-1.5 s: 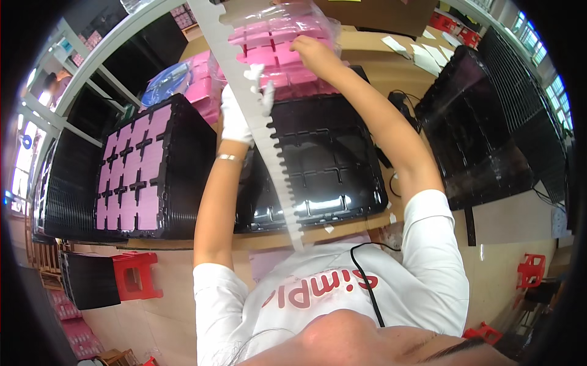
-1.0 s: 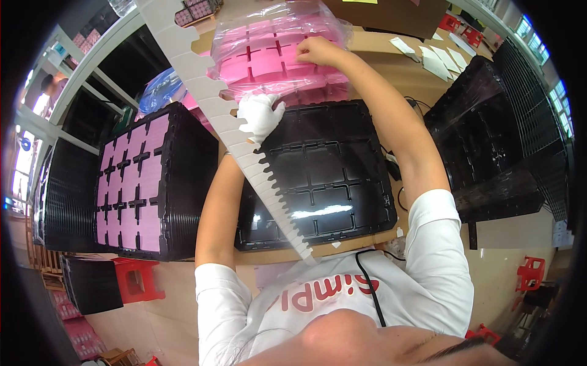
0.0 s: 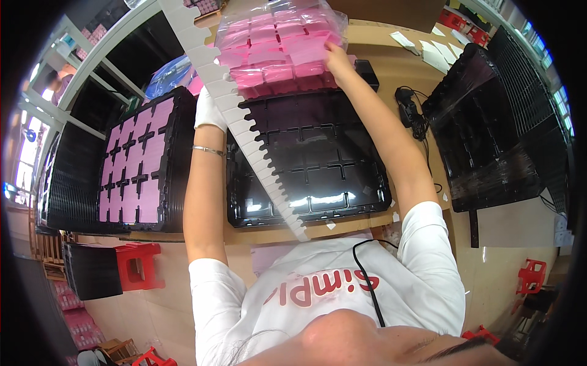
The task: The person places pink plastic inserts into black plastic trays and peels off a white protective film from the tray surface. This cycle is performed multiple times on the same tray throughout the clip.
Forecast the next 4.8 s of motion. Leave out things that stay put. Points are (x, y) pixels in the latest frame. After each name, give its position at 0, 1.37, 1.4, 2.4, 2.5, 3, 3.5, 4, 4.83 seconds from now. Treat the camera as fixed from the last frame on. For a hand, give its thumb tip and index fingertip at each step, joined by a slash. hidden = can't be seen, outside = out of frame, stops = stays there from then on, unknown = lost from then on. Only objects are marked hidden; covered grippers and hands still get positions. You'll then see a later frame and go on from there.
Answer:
white notched adhesive tab strip: (234, 119) (234, 119) (234, 119) (234, 119) (234, 119) (234, 119) (234, 119) (234, 119) (244, 147)
pink foam insert sheet: (275, 50) (300, 150) (300, 149) (303, 150) (304, 151) (304, 148) (167, 126) (129, 163) (129, 163)
black plastic tray: (305, 156) (305, 156) (305, 156) (305, 156) (305, 156) (303, 157) (167, 140) (134, 166) (134, 166)
left hand: (218, 66)/(221, 62) (241, 197)/(232, 214) (242, 197)/(232, 213) (251, 158)/(255, 139) (262, 191)/(264, 174) (229, 199)/(229, 203) (98, 192)/(95, 185) (105, 189)/(92, 184) (270, 202)/(269, 201)
right hand: (312, 50)/(320, 39) (363, 166)/(370, 150) (363, 164)/(370, 149) (358, 137)/(355, 117) (364, 182)/(354, 162) (376, 184)/(382, 156) (405, 184)/(408, 144) (382, 180)/(387, 147) (299, 212)/(292, 198)

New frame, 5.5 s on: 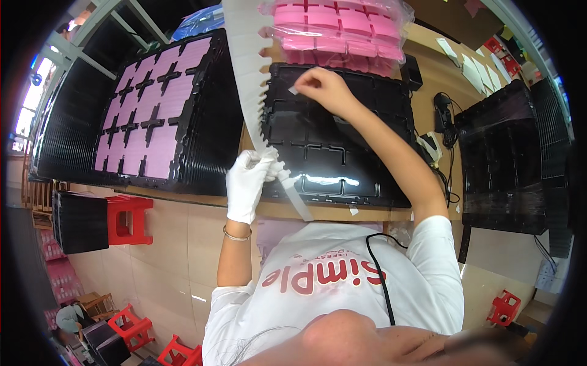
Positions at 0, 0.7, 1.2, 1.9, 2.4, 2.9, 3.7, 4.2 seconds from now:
white notched adhesive tab strip: (249, 91) (270, 84) (256, 83) (240, 100) (244, 97) (247, 98) (307, 99) (251, 87)
left hand: (272, 153)/(270, 159) (274, 157)/(273, 160) (260, 156)/(258, 161) (241, 166)/(242, 167) (248, 164)/(247, 166) (255, 161)/(254, 164) (276, 157)/(275, 160) (277, 155)/(273, 153)
right hand: (298, 91)/(299, 87) (299, 78)/(299, 77) (297, 85)/(296, 86) (279, 178)/(281, 172) (283, 168)/(287, 163) (281, 168)/(287, 161) (299, 181)/(304, 178) (388, 91)/(393, 91)

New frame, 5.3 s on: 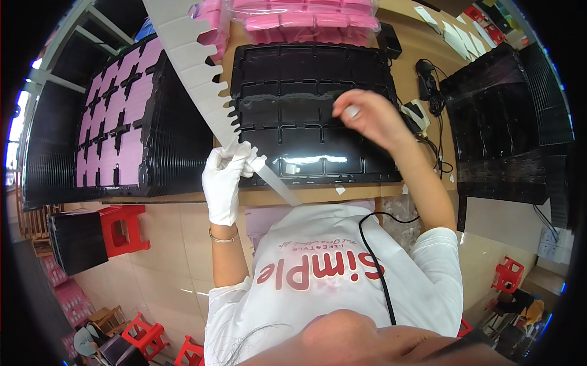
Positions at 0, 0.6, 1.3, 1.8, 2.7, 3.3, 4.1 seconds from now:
white notched adhesive tab strip: (202, 87) (215, 93) (278, 70) (270, 89) (159, 95) (151, 125) (235, 62)
left hand: (246, 147)/(241, 152) (249, 153)/(245, 157) (314, 148)/(307, 143) (311, 149)/(305, 146) (295, 196)/(290, 194) (292, 215)/(290, 210) (233, 37)/(261, 39)
right hand: (352, 97)/(339, 101) (304, 162)/(298, 155) (364, 174)/(366, 171) (383, 148)/(389, 146) (429, 227)/(435, 227) outside outside

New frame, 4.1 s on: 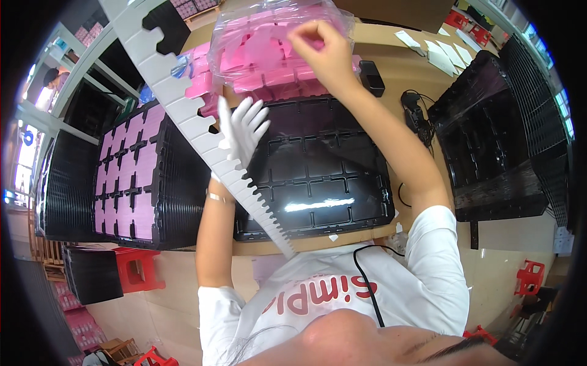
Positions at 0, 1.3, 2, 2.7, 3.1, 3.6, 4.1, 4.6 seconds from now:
pink foam insert sheet: (271, 53) (306, 162) (305, 157) (306, 159) (216, 165) (129, 167) (123, 174) (123, 174)
black plastic tray: (310, 165) (310, 165) (310, 165) (305, 168) (217, 179) (134, 172) (127, 177) (127, 177)
left hand: (221, 106)/(250, 101) (250, 205)/(230, 191) (261, 142)/(249, 123) (235, 215)/(218, 206) (134, 211)/(125, 195) (86, 216)/(77, 217) (165, 210)/(163, 190) (246, 239)/(229, 209)
right hand: (290, 43)/(295, 39) (370, 187)/(382, 169) (353, 123)/(359, 106) (382, 205)/(389, 175) (417, 211)/(419, 172) (387, 199)/(383, 173) (371, 211)/(367, 182) (336, 210)/(331, 194)

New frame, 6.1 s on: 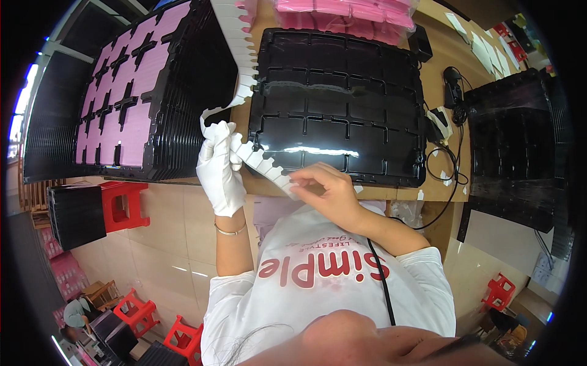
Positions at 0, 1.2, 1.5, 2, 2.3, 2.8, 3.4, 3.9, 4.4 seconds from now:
white notched adhesive tab strip: (246, 78) (227, 72) (222, 69) (202, 84) (199, 86) (200, 96) (206, 87) (237, 61) (247, 38)
left hand: (220, 128)/(227, 124) (258, 133)/(259, 131) (253, 130)/(256, 127) (233, 131)/(239, 126) (224, 141)/(230, 139) (240, 151)/(242, 146) (231, 143)/(240, 141) (251, 132)/(254, 130) (265, 132)/(266, 131)
right hand: (295, 189)/(296, 180) (288, 43)/(293, 40) (303, 51)/(298, 54) (299, 174)/(302, 171) (294, 184)/(295, 180) (278, 144)/(284, 139) (290, 177)/(288, 167) (347, 127)/(352, 124) (396, 65)/(401, 64)

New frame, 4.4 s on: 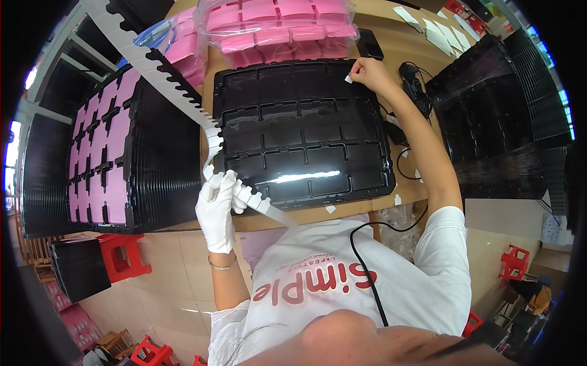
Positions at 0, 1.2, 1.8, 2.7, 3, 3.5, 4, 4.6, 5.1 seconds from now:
white notched adhesive tab strip: (183, 101) (201, 104) (198, 101) (316, 98) (352, 88) (357, 72) (341, 105) (207, 113) (197, 103)
pink foam insert sheet: hidden hidden hidden hidden hidden hidden (318, 23) (261, 9) (259, 8)
left hand: (228, 175)/(230, 173) (248, 174)/(249, 169) (251, 175)/(251, 172) (310, 219)/(310, 214) (338, 167)/(342, 165) (372, 140)/(370, 144) (307, 227)/(313, 219) (253, 261)/(257, 251) (247, 239)/(237, 229)
right hand: (350, 77)/(354, 74) (325, 210)/(328, 205) (395, 175)/(399, 173) (374, 215)/(373, 212) (386, 179)/(378, 174) (381, 188)/(380, 176) (409, 157)/(405, 159) (294, 17)/(292, 10) outside

